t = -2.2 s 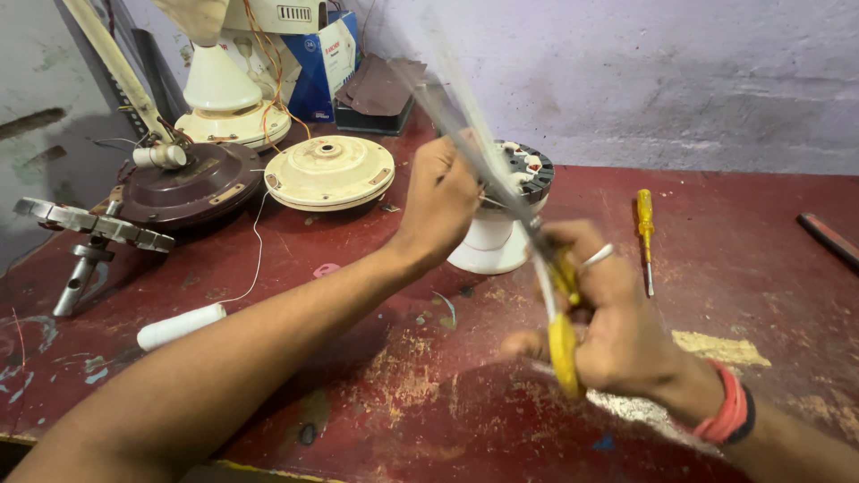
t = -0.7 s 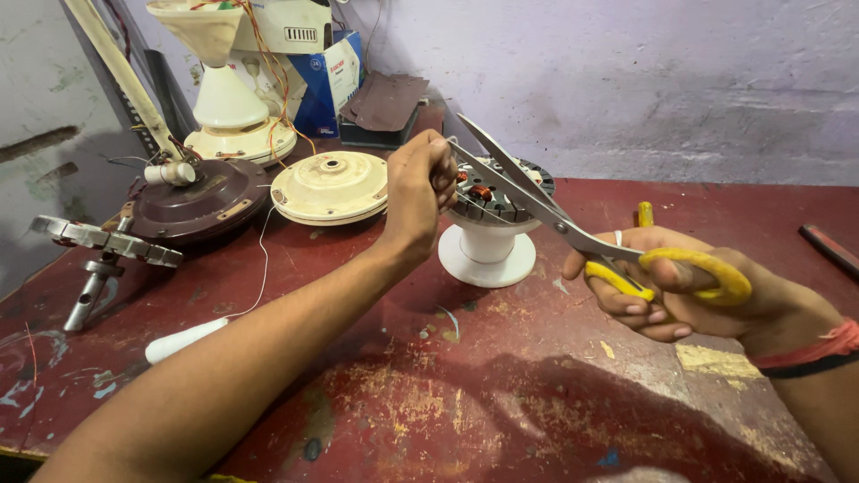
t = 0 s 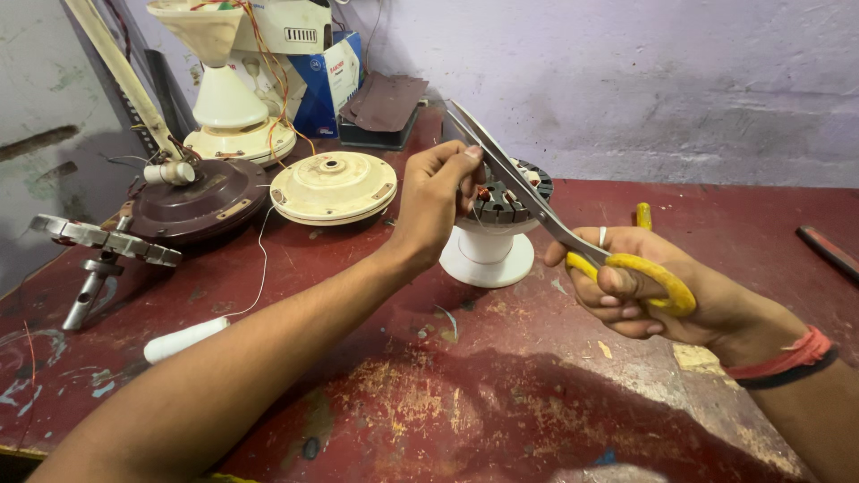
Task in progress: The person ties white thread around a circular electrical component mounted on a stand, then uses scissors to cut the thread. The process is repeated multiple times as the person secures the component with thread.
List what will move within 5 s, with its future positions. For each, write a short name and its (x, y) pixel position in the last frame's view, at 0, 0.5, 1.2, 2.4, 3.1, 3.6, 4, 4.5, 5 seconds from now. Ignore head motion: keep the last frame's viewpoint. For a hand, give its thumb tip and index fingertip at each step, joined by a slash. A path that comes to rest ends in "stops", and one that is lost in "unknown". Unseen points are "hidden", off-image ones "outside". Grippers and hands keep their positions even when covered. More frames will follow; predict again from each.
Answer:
yellow-handled scissors: (557, 228) (559, 226) (563, 225) (536, 242) (544, 239) (547, 249) (696, 159) (683, 226) (685, 238)
short white binding thread: (476, 212) (479, 215) (484, 219) (493, 227) (490, 218) (508, 228) (512, 224) (512, 228) (513, 216)
left hand: (475, 148)/(473, 185) (473, 141)/(475, 107) (487, 146)/(491, 172) (494, 167)/(490, 195) (497, 167)/(516, 177) (508, 177)/(519, 200) (568, 317)/(610, 273) (515, 277)/(549, 252) (513, 253)/(514, 234)
right hand: (604, 268)/(552, 268) (607, 265)/(556, 265) (655, 243)/(549, 268) (597, 277)/(535, 283) (516, 321)/(533, 262) (519, 312)/(529, 256) (651, 203)/(694, 174) (662, 245)/(692, 226) (680, 263)/(701, 242)

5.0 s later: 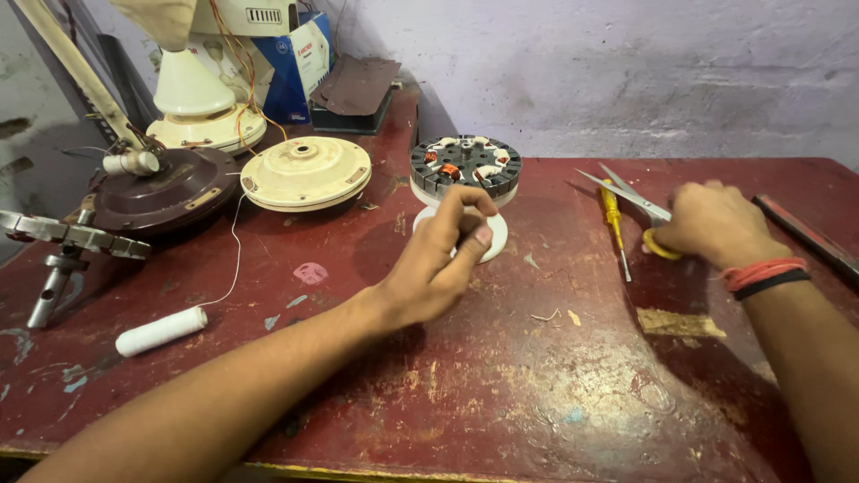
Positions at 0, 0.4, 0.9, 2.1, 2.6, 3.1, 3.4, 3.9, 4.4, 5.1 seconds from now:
yellow-handled scissors: (652, 211) (676, 212) stops
long white thread from spool: (238, 244) (238, 244) (238, 244) (238, 244) (241, 245) (238, 241) (236, 242) (234, 244) (269, 272) (326, 299)
short white binding thread: (486, 195) (507, 250) (503, 219) (520, 216) (532, 205) (544, 200) (545, 198) (536, 221) (520, 234) (509, 207)
left hand: (487, 231)/(488, 212) (514, 260)/(513, 238) (291, 120)/(263, 101) (228, 126)/(206, 135) (257, 179)/(202, 165) (255, 155)/(235, 138) (240, 181)/(228, 185) (250, 187)/(244, 205) (440, 156)/(450, 160) (497, 237)/(509, 212)
right hand: (650, 236)/(670, 215) (499, 273)/(506, 256) (513, 248)/(515, 243) (543, 216)/(544, 221) (561, 207)/(556, 215) (576, 187)/(570, 190) (583, 183)/(574, 189) (556, 201)/(552, 208) (537, 214)/(529, 217) (523, 218)/(517, 224)

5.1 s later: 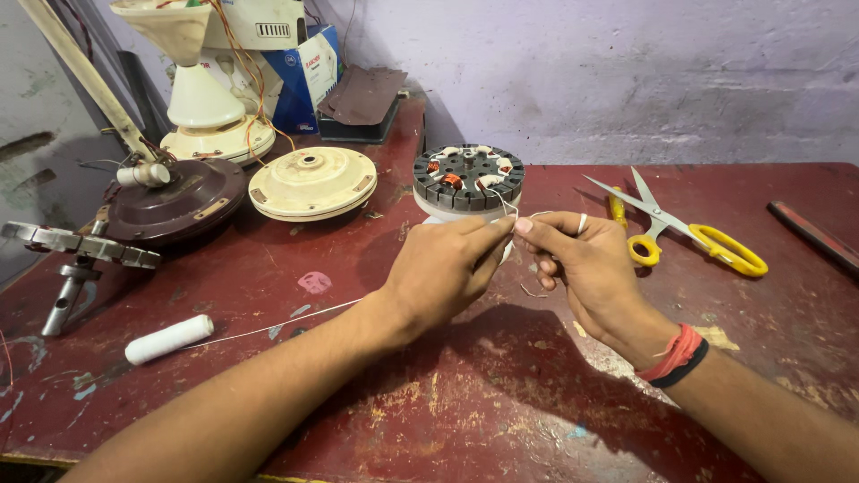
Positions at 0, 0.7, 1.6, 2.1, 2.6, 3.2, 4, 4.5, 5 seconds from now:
long white thread from spool: (329, 309) (335, 302) (341, 295) (340, 296) (340, 296) (320, 301) (333, 287) stops
short white binding thread: (514, 215) (519, 242) (514, 220) (514, 221) (510, 220) (502, 222) (503, 215) (503, 219) (512, 230)
left hand: (502, 246)/(514, 220) (504, 248)/(497, 245) (518, 235)/(523, 233) (517, 232)/(525, 234) (514, 226)/(514, 238) (497, 255)/(492, 245) (501, 233)/(496, 241) (497, 243)/(489, 244) (506, 234)/(511, 235)
right hand: (529, 226)/(523, 232) (529, 227)/(527, 238) (519, 254)/(519, 256) (517, 261)/(518, 260) (515, 269)/(515, 261) (512, 260)/(502, 233) (522, 259)/(517, 200) (514, 255)/(512, 231) (522, 239)/(529, 232)

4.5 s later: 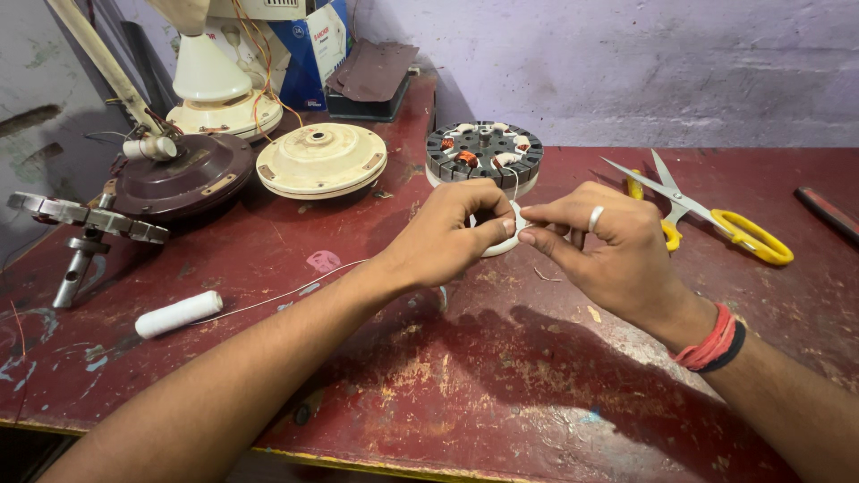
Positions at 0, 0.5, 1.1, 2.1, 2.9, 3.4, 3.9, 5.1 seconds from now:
long white thread from spool: (342, 266) (342, 268) (328, 286) (336, 285) (347, 287) (340, 290) (306, 300) (345, 272)
left hand: (509, 226)/(500, 227) (519, 216)/(524, 218) (523, 217)/(524, 206) (519, 222)/(524, 203) (526, 215)/(526, 206) (520, 219)/(521, 200) (522, 229)/(528, 211) (523, 210)/(515, 212)
right hand: (527, 238)/(526, 213) (536, 222)/(543, 215) (550, 204)/(556, 201) (538, 227)/(532, 203) (540, 217)/(537, 209) (536, 223)/(540, 216) (541, 216)/(539, 212) (551, 213)/(541, 208)

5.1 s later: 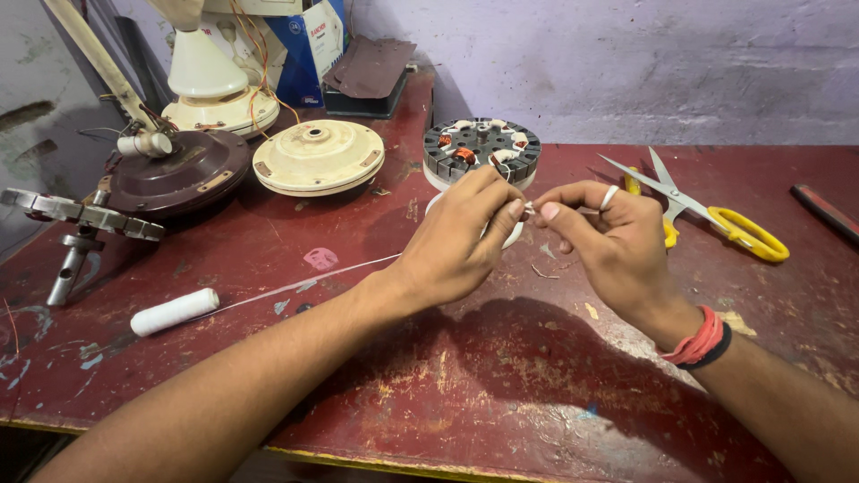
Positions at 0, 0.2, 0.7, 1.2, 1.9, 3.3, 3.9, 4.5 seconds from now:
long white thread from spool: (342, 270) (342, 277) (339, 284) (339, 285) (338, 287) (342, 275) (338, 283) (333, 283)
left hand: (520, 207)/(513, 209) (517, 202)/(511, 201) (517, 200)/(512, 208) (517, 202)/(508, 213) (523, 210)/(511, 215) (508, 211)/(517, 194) (512, 215)/(518, 201) (507, 212)/(514, 166)
right hand: (548, 210)/(539, 205) (543, 215)/(538, 207) (540, 216)/(535, 208) (532, 224)/(531, 199) (534, 222)/(531, 203) (539, 230)/(540, 186) (540, 215)/(542, 207) (545, 205)/(545, 195)

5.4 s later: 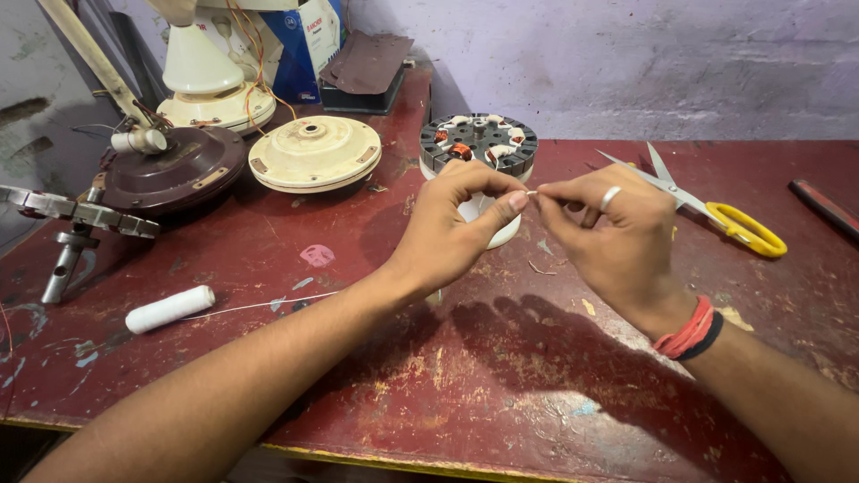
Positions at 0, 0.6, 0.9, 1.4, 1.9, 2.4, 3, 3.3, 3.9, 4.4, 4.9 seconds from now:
long white thread from spool: (319, 295) (323, 289) (289, 304) (318, 283) (325, 287) (336, 283) (311, 287) (311, 289) (321, 287) stops
short white binding thread: (532, 192) (535, 195) (535, 199) (527, 197) (524, 196) (528, 196) (520, 205) (515, 208) (516, 207) (521, 209) (522, 211)
left hand: (521, 202)/(519, 194) (507, 227)/(533, 196) (511, 227)/(534, 199) (510, 225)/(523, 194) (518, 200)/(514, 191) (520, 198)/(513, 192) (518, 213)/(513, 203) (514, 209)/(507, 204) (512, 200)/(502, 205) (519, 209)/(512, 207) (518, 209)/(509, 208)
right hand: (541, 196)/(545, 188) (536, 209)/(530, 206) (538, 213)/(529, 209) (537, 233)/(525, 205) (530, 214)/(530, 192) (531, 211)/(535, 206) (531, 210)/(531, 207) (528, 215)/(522, 207) (527, 215)/(529, 202) (534, 213)/(532, 208) (532, 221)/(531, 207)

